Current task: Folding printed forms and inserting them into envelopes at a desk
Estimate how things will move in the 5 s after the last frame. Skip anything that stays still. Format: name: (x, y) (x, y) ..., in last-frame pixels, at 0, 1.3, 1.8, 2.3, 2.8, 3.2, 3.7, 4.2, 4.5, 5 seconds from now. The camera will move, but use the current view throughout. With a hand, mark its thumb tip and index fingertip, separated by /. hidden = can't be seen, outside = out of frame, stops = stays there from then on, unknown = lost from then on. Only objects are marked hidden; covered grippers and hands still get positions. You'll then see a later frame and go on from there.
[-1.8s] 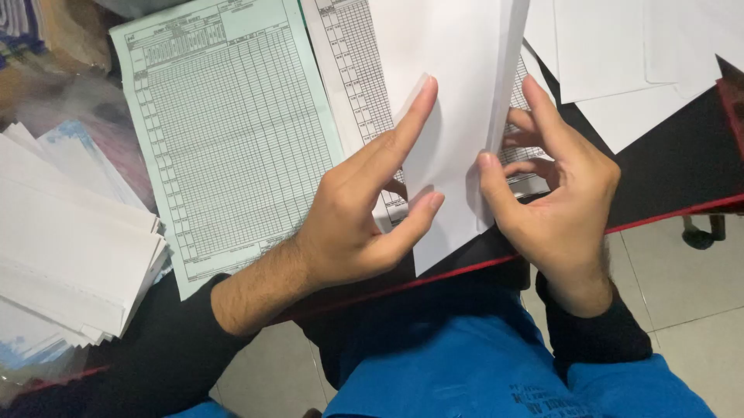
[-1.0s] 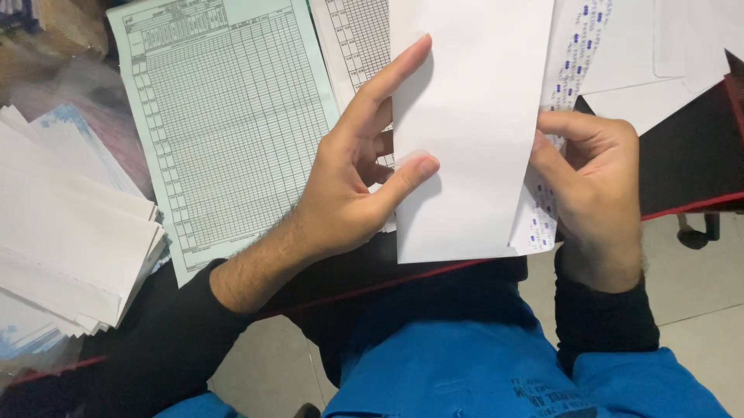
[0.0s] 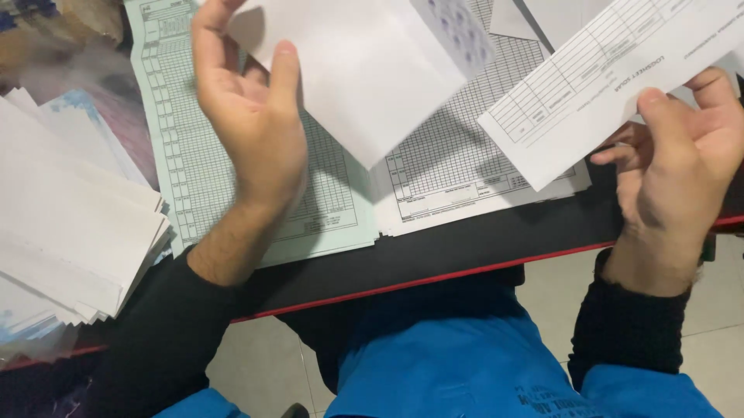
white envelope: (366, 58) (352, 293) (69, 261) (75, 249) (71, 238) (86, 221) stops
white printed form: (616, 75) (547, 109) (547, 109) (547, 109) (547, 109) (547, 109) (542, 112) (525, 116) (523, 119) (489, 145)
left hand: (288, 47)/outside (219, 324)/(188, 287) (38, 339)/outside (140, 278)/(36, 321) (110, 264)/(45, 292) (286, 226)/(231, 193) (479, 201)/(485, 155) (468, 201)/(469, 171) (470, 178)/(473, 119) (465, 152)/(469, 95)
right hand: (647, 90)/(662, 73) (460, 224)/(457, 211) (473, 199)/(441, 160) (531, 180)/(498, 140) (550, 171)/(520, 162) (545, 147)/(552, 134) (554, 132)/(597, 102) (520, 164)/(596, 84) (568, 129)/(613, 82) (477, 166)/(478, 128)

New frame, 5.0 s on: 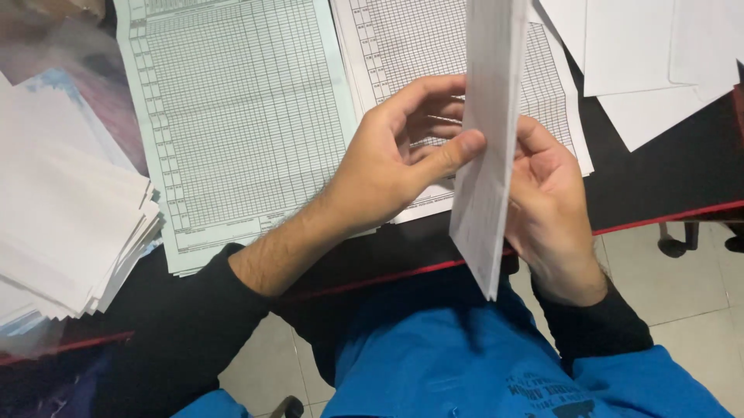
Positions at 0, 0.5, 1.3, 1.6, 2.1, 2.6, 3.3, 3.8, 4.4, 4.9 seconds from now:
white printed form: (491, 139) (512, 125) (505, 127) (500, 130) (493, 123) (452, 117) (401, 119) (378, 121) stops
left hand: (477, 145)/(477, 87) (454, 130)/(449, 92) (440, 115)/(424, 124) (443, 121)/(417, 132) (395, 100)/(383, 96) (268, 121)/(260, 110) (499, 244)/(484, 196) (489, 220)/(471, 196) (487, 234)/(458, 214) (440, 227)/(392, 194)
right hand: (484, 160)/(483, 121) (549, 152)/(504, 103) (560, 159)/(549, 140) (589, 152)/(548, 71) (585, 112)/(607, 40) (596, 118)/(605, 100) (540, 114)/(558, 66) (496, 161)/(493, 107) (474, 157)/(461, 46) (472, 153)/(455, 52)

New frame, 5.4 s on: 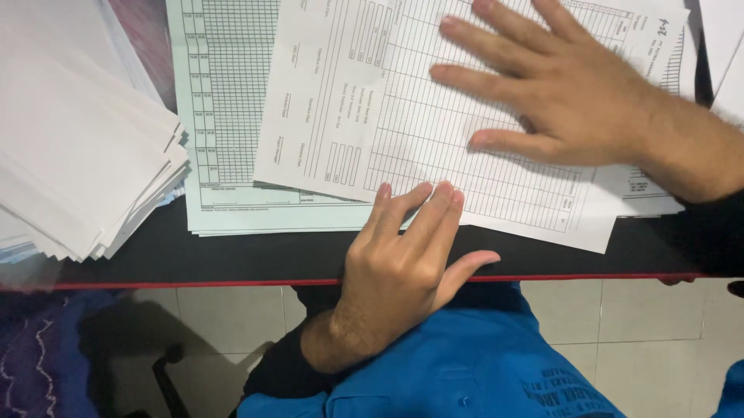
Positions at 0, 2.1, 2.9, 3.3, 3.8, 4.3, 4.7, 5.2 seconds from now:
white printed form: (453, 116) (468, 115) (471, 91) (472, 85) (463, 87) (467, 89) (467, 89) (469, 96)
left hand: (500, 256)/(455, 196) (415, 68)/outside (428, 78)/outside (443, 124)/outside (443, 169)/(474, 38) (435, 106)/outside (411, 68)/outside (399, 59)/outside
right hand: (479, 146)/(433, 67) (413, 121)/outside (512, 202)/(511, 64) (529, 231)/(534, 74) (466, 162)/(484, 33) (464, 169)/(485, 32) (498, 181)/(519, 59) (543, 208)/(552, 106)

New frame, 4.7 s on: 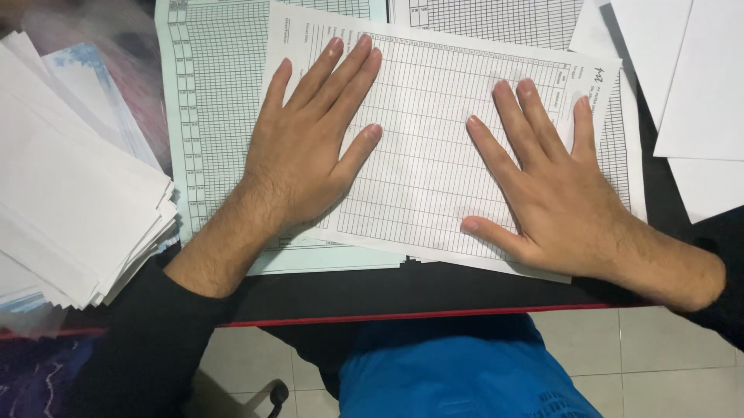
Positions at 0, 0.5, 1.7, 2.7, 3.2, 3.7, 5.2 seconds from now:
white printed form: (428, 145) (432, 152) (437, 161) (446, 177) (500, 122) (585, 95) (591, 86)
left hand: (377, 130)/(376, 55) (366, 122)/(365, 50) (390, 99)/(374, 23) (330, 167)/(310, 100) (384, 192)/(362, 125) (500, 184)/(433, 91) (513, 228)/(531, 162)
right hand: (465, 225)/(471, 118) (509, 249)/(506, 156) (572, 263)/(585, 173) (586, 78)/(593, 38) unknown

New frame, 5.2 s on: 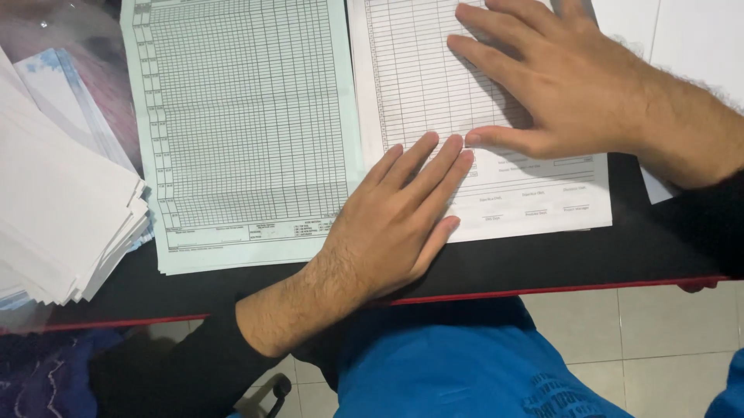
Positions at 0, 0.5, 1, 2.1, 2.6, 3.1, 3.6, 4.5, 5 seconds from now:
white envelope: hidden hidden hidden (681, 34) (421, 142) (440, 145) (463, 160) (426, 162) (249, 105)
left hand: (458, 220)/(469, 155) (459, 221)/(467, 158) (459, 220)/(472, 158) (475, 225)/(478, 142) (410, 185)/(412, 155) (393, 179)/(376, 125) (421, 201)/(413, 144) (400, 180)/(391, 136) (249, 139)/(205, 112)

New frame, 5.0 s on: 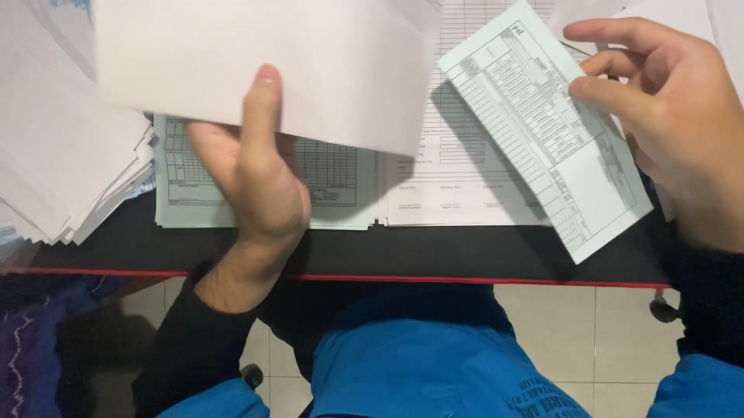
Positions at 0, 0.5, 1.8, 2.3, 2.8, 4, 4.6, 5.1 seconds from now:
white envelope: (267, 64) (415, 94) (67, 167) (103, 148) (75, 165) stops
folded green printed form: (546, 134) (464, 150) (464, 150) (464, 150) (464, 150) (509, 144) (563, 121) (512, 126)
left hand: (273, 80)/(231, 51) (400, 176)/(397, 134) outside (121, 184)/outside (276, 157)/(179, 122) (431, 239)/(487, 110) (462, 214)/(475, 128) (420, 73)/(402, 32)
right hand: (572, 81)/(564, 36) (557, 112)/(559, 10) unknown

